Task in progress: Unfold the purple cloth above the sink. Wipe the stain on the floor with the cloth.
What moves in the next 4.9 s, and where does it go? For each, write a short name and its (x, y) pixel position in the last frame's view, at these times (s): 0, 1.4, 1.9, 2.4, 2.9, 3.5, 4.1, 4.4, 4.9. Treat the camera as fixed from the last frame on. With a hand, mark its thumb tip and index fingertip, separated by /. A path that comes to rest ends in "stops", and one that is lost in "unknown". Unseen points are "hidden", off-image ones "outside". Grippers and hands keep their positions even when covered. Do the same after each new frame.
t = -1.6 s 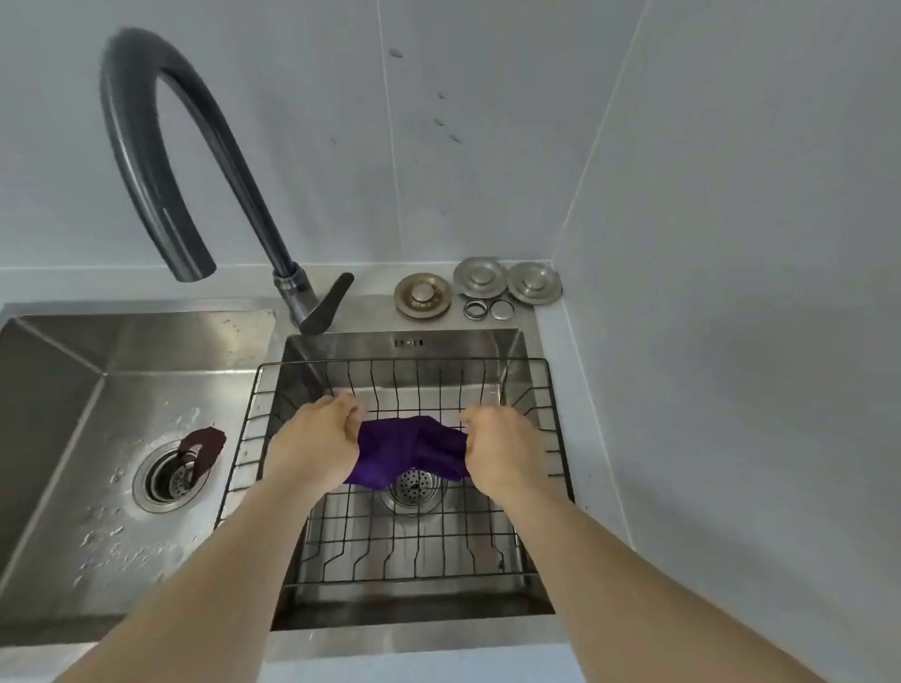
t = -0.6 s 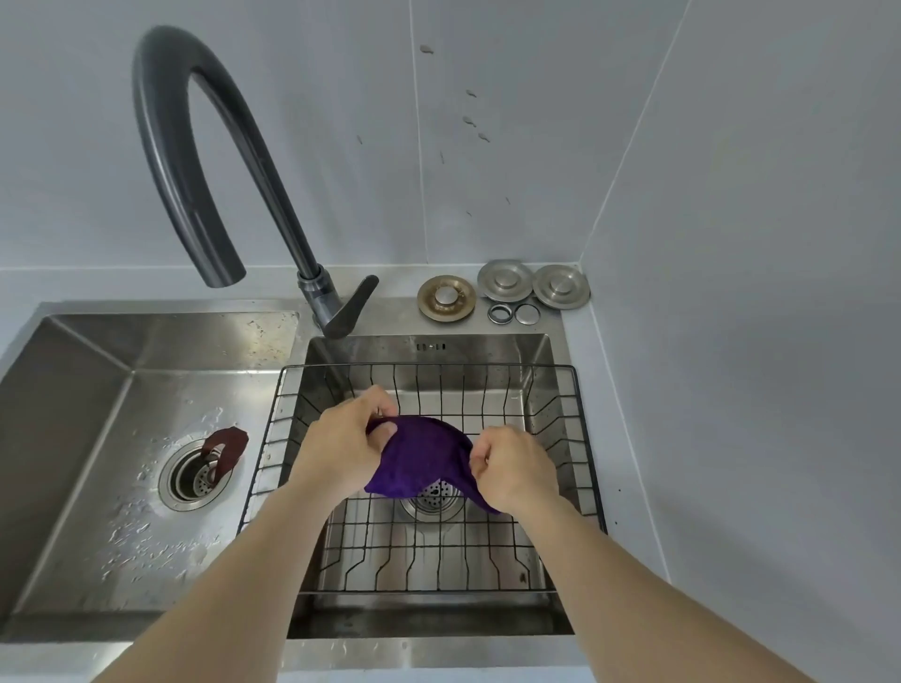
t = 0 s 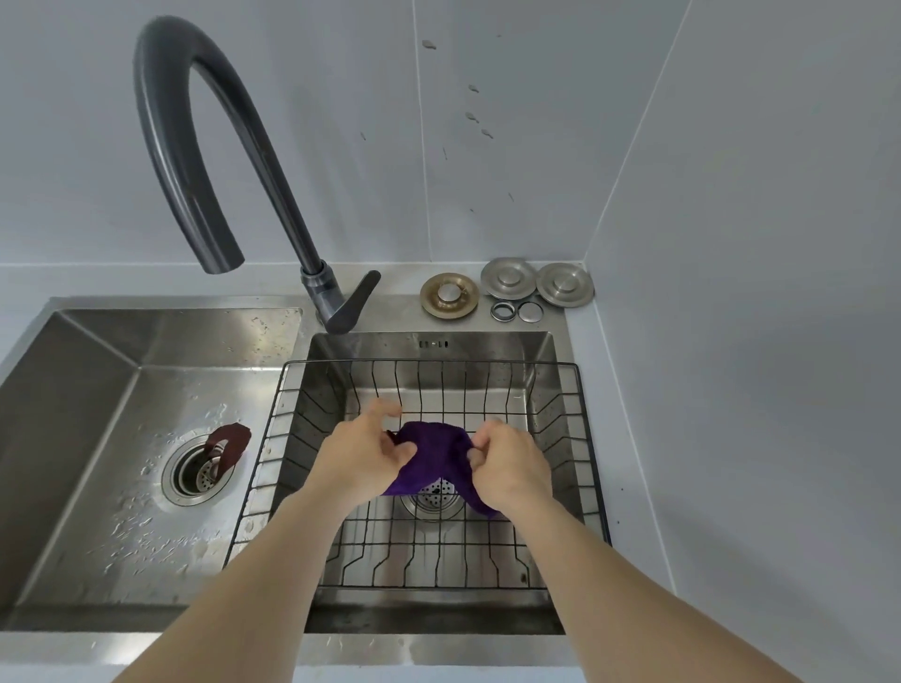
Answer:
purple cloth: (434, 456) hidden hidden hidden outside outside outside outside outside

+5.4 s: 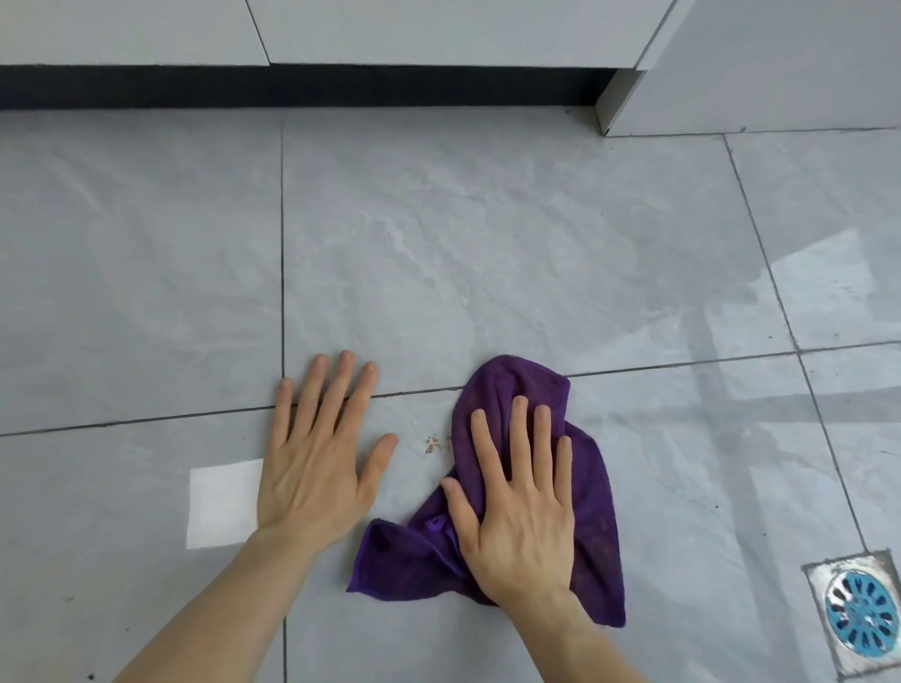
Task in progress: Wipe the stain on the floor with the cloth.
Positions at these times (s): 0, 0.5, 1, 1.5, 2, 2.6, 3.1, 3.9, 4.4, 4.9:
purple cloth: (504, 493) (523, 398) (469, 464) (501, 324) (554, 329) (518, 486) (608, 528) (620, 364) (647, 348) (575, 355)
left hand: (384, 433)/(362, 370) (382, 432)/(363, 367) (362, 427)/(361, 365) (372, 424)/(352, 361) (376, 433)/(357, 367) stops
right hand: (454, 477)/(487, 414) (513, 371)/(507, 337) (397, 500)/(395, 430) (433, 340)/(434, 289) (494, 320)/(507, 275) (445, 526)/(452, 438) (529, 536)/(550, 455) (621, 294)/(651, 281) (600, 313)/(635, 274) (514, 337)/(516, 299)

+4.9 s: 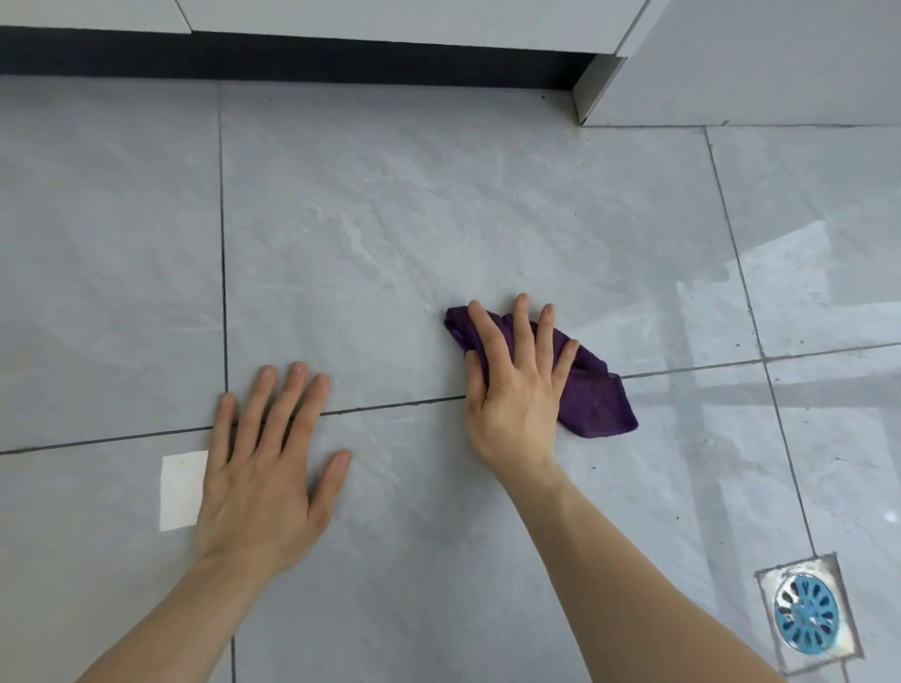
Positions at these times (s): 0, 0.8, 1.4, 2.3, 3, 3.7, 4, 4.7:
purple cloth: (542, 369) (510, 505) (618, 484) (488, 450) (511, 458) (461, 551) (491, 419) (384, 529)
left hand: (336, 453)/(310, 381) (336, 455)/(311, 379) (340, 456)/(312, 381) (337, 455)/(311, 380) (337, 457)/(308, 382) (338, 453)/(310, 380) (338, 452)/(310, 379) (346, 522)/(360, 443)
right hand: (480, 349)/(483, 307) (449, 510)/(445, 441) (607, 451)/(658, 421) (461, 437)/(478, 383) (495, 437)/(515, 390) (436, 544)/(440, 486) (469, 400)/(483, 355) (363, 560)/(416, 477)

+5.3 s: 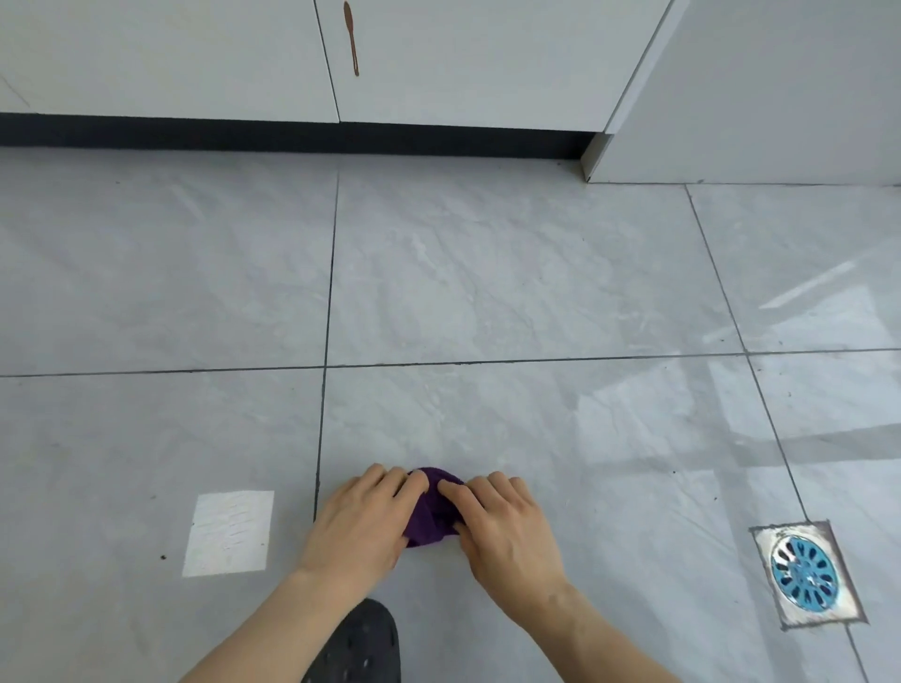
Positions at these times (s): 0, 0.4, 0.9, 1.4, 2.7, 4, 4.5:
purple cloth: (432, 510) (445, 558) (404, 512) (271, 516) (230, 395) (433, 490) (423, 467)
left hand: (382, 577)/(410, 513) (431, 565)/(425, 524) (381, 527)/(375, 483) (166, 551)/(133, 496) (126, 548)/(85, 517) (406, 550)/(425, 484) (338, 435)/(319, 388)
right hand: (469, 530)/(447, 493) (471, 550)/(465, 516) (438, 519)/(433, 496) (274, 547)/(270, 486) (218, 431)/(183, 395) (444, 522)/(436, 464) (368, 502)/(388, 449)

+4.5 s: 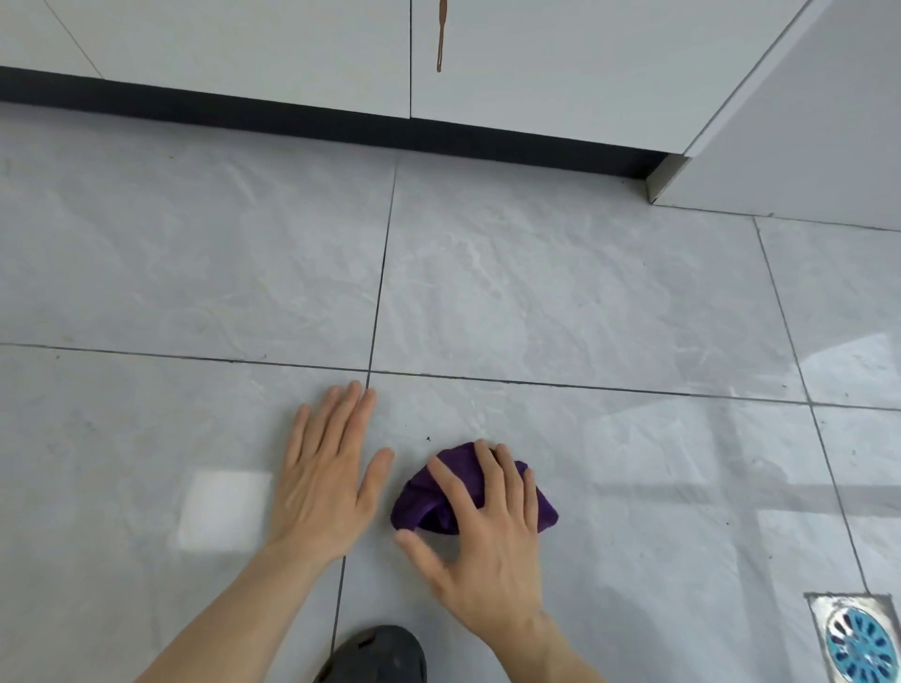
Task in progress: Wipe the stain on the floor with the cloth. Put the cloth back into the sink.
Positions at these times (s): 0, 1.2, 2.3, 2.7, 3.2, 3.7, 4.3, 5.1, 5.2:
purple cloth: (469, 491) (516, 425) (541, 444) (626, 379) hidden hidden hidden hidden hidden
left hand: (382, 448)/(363, 395) (374, 430)/(357, 383) (509, 458)/(523, 416) (570, 367)/(570, 324) unknown
right hand: (409, 524)/(433, 467) (500, 441)/(487, 409) (557, 475)/(550, 416) (718, 395)/(700, 333) unknown

